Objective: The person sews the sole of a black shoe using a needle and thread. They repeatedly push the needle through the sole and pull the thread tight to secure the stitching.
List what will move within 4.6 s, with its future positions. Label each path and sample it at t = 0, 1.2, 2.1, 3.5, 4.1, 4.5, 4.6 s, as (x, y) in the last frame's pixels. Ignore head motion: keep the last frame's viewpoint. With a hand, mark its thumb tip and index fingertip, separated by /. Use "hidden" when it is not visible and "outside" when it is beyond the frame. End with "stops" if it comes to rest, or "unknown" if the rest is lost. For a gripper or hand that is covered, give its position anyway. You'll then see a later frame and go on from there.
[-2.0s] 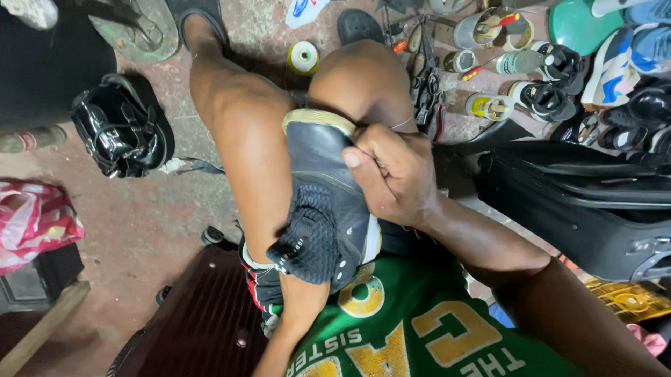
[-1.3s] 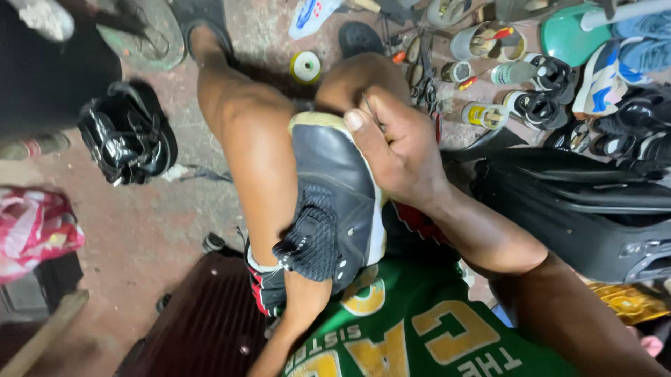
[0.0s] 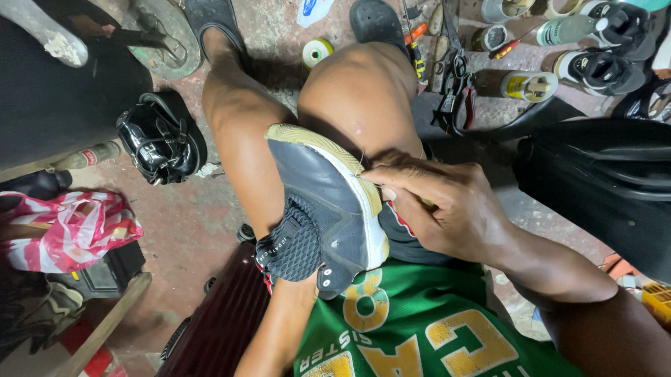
black sneaker with tan sole: (325, 207) (334, 212) (323, 217) (340, 194) stops
wooden-handled stitching awl: (411, 197) (360, 173) (373, 176) (393, 191) hidden hidden hidden
white sewing thread: (363, 159) (355, 158) hidden (266, 264) (264, 243) stops
left hand: (320, 199)/(318, 184) (322, 207)/(323, 202) (257, 280)/(267, 283) (340, 215)/(350, 198) (345, 191)/(353, 185) stops
right hand: (390, 190)/(369, 171) (400, 192)/(367, 174) (387, 180)/(384, 171) (412, 199)/(406, 189) (438, 195)/(399, 180) (429, 199)/(412, 187) (411, 193)/(409, 182)

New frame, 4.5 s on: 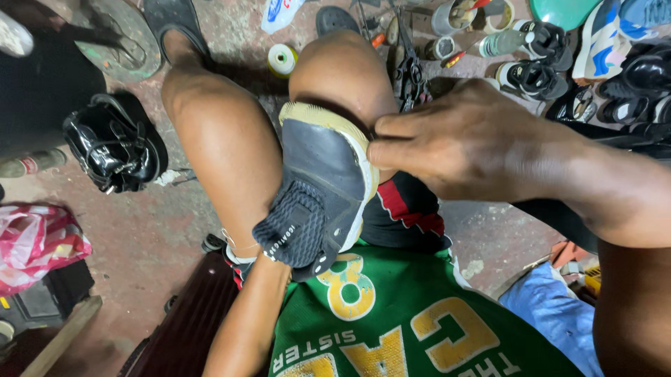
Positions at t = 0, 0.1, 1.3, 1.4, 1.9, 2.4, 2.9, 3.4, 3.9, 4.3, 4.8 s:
black sneaker with tan sole: (320, 188) (317, 188) (309, 193) (309, 195) (327, 189) (315, 172) (295, 169) (323, 184) (307, 193) (302, 191) (309, 182)
wooden-handled stitching awl: hidden hidden (434, 141) (434, 144) (445, 153) (459, 164) (428, 159) (403, 155) (380, 152) (377, 145) (370, 144)
white sewing thread: (233, 243) (235, 245) (376, 152) (376, 154) (371, 160) (387, 178) (393, 115) (378, 179) (361, 145) (368, 137) (359, 139)
left hand: (317, 187)/(324, 183) (317, 185)/(325, 181) (237, 269)/(239, 246) (234, 265)/(230, 245) (359, 162)/(356, 156) (367, 190)/(357, 119) (389, 204)/(335, 108) (331, 207)/(317, 143) (261, 254)/(253, 276) (224, 286)/(225, 320) (285, 271)/(285, 259)
right hand: (407, 166)/(391, 154) (389, 164)/(387, 152) (406, 148)/(455, 143) (404, 151)/(452, 145) (389, 173)/(419, 167) (423, 187)/(422, 187) (536, 27)/(550, 33) (405, 177)/(389, 144) (339, 192)/(342, 122) (334, 182)/(347, 113) (331, 185)/(335, 116)

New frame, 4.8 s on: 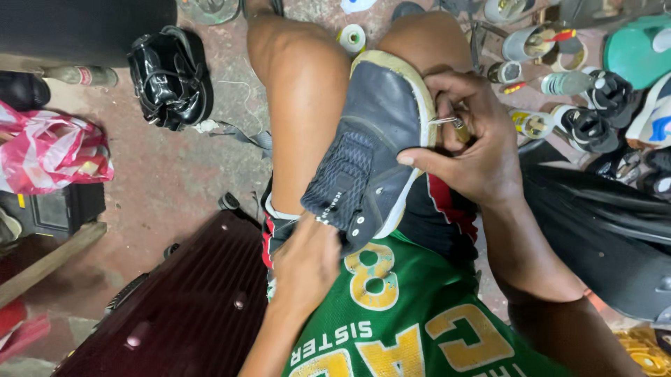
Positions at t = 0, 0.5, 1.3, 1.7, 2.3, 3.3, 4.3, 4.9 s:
black sneaker with tan sole: (375, 152) (365, 162) (360, 156) (359, 161) (371, 161) (369, 168) (363, 149) (354, 158)
wooden-handled stitching awl: (457, 126) (491, 146) (417, 133) (434, 120) (444, 97) (433, 90) hidden (475, 150)
white sewing thread: (440, 121) (448, 130) (446, 96) hidden hidden hidden hidden (428, 107)
left hand: (321, 235)/(323, 224) (337, 205)/(340, 200) (342, 201)/(345, 191) (323, 227)/(330, 225) (382, 120)/(375, 34) (391, 113)/(384, 58) (335, 139)/(357, 121) (288, 175)/(315, 134)
right hand: (400, 159)/(432, 89) (443, 183)/(464, 97) (390, 120)/(406, 128) (409, 102)/(417, 115) (407, 103)/(408, 92) (398, 93)/(409, 95) unknown

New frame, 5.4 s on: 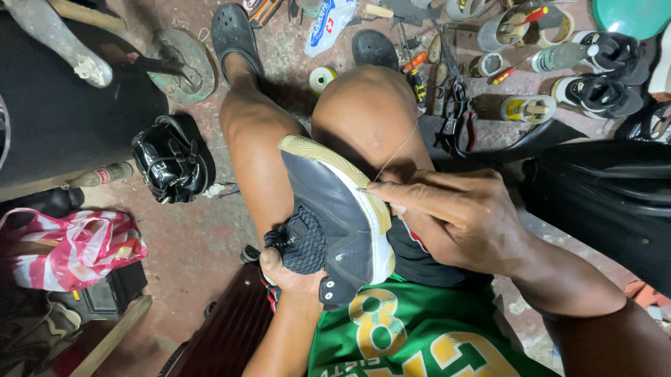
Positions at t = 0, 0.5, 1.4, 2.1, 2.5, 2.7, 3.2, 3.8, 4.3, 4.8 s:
black sneaker with tan sole: (333, 220) (332, 220) (334, 221) (346, 224) (343, 222) (343, 224) (356, 214) (384, 196) (376, 203) (370, 205)
wooden-handled stitching awl: (383, 193) (389, 199) (364, 180) (364, 180) (372, 179) (375, 179) (383, 177) (488, 156) (497, 172) (431, 193)
white sewing thread: (396, 153) (394, 154) (406, 141) (416, 153) (413, 147) (398, 164) (356, 213) (309, 268) (292, 276) (283, 266)
left hand: (268, 256)/(305, 194) (268, 259)/(312, 189) (280, 274)/(307, 240) (309, 273)/(332, 238) (311, 279)/(339, 216) (310, 274)/(350, 219) (316, 300)/(333, 271) (300, 285)/(293, 281) (293, 303)/(303, 297) (358, 235)/(367, 215)
right hand: (404, 204)/(377, 182) (402, 205)/(373, 183) (401, 195)/(377, 178) (396, 187)/(381, 181) (389, 192)/(388, 187) (383, 193)/(373, 187) (404, 184)/(400, 179) (463, 157)/(459, 151) (464, 174)/(458, 162) (453, 203)/(444, 190)

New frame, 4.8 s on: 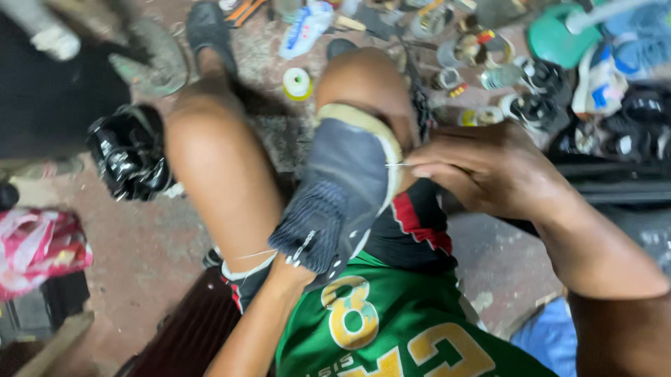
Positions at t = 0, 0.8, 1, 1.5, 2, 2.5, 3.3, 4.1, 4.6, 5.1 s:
black sneaker with tan sole: (341, 194) (327, 210) (326, 213) (326, 210) (319, 206) (316, 201) (343, 175) (346, 166) (336, 172) (340, 169)
wooden-handled stitching awl: (401, 164) (406, 176) (405, 177) hidden hidden hidden hidden (471, 191) (452, 186) (433, 181)
white sewing thread: (252, 254) (234, 266) (233, 267) (235, 266) (229, 266) (242, 259) (404, 173) (412, 190) (433, 147) (398, 205)
left hand: (329, 223)/(338, 203) (324, 211)/(329, 198) (321, 210)/(326, 199) (320, 208)/(323, 200) (321, 216)/(324, 207) (318, 212)/(320, 204) (386, 213)/(387, 198) (399, 196)/(412, 140) (416, 217)/(388, 132) (387, 215)/(379, 151)
right hand: (420, 174)/(412, 161) (426, 185)/(413, 174) (429, 184)/(414, 175) (422, 189)/(411, 180) (396, 189)/(407, 174) (394, 175)/(442, 166) (424, 173)/(463, 176) (429, 203)/(436, 194) (548, 96)/(548, 95) (429, 196)/(419, 171)

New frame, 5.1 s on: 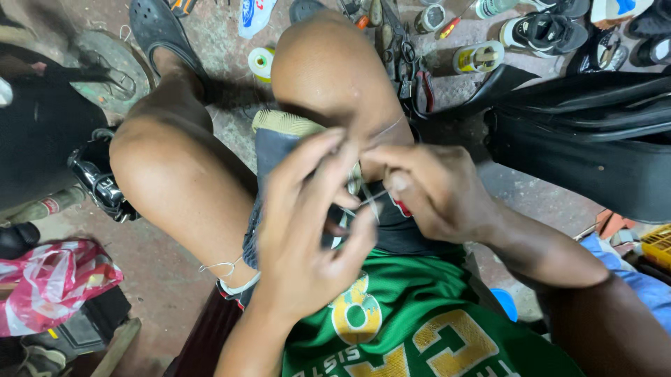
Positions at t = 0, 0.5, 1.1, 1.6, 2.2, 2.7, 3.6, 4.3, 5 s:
black sneaker with tan sole: (285, 178) (301, 199) (300, 190) (297, 183) (301, 189) (304, 189) (273, 202) (266, 172) (276, 198)
wooden-handled stitching awl: (405, 163) (385, 161) (385, 149) (376, 154) (413, 166) (417, 144) (340, 83) (295, 93) hidden
white sewing thread: (369, 199) (363, 156) (371, 143) (360, 146) (359, 136) (364, 151) hidden (175, 168) (339, 140)
left hand: (357, 214)/(320, 151) (265, 266)/(255, 267) (216, 298)/(214, 305) (290, 245)/(287, 247) (278, 257)/(279, 253) (277, 264)/(279, 248) (229, 240)/(206, 226) (317, 168)/(206, 121) (252, 255)/(247, 275)
right hand: (408, 177)/(391, 151) (343, 203)/(349, 126) (339, 179)/(345, 122) (331, 181)/(337, 123) (379, 209)/(369, 105) (377, 153)/(386, 151) (318, 102)/(339, 133) (248, 88)/(282, 108) (333, 80)/(347, 104)

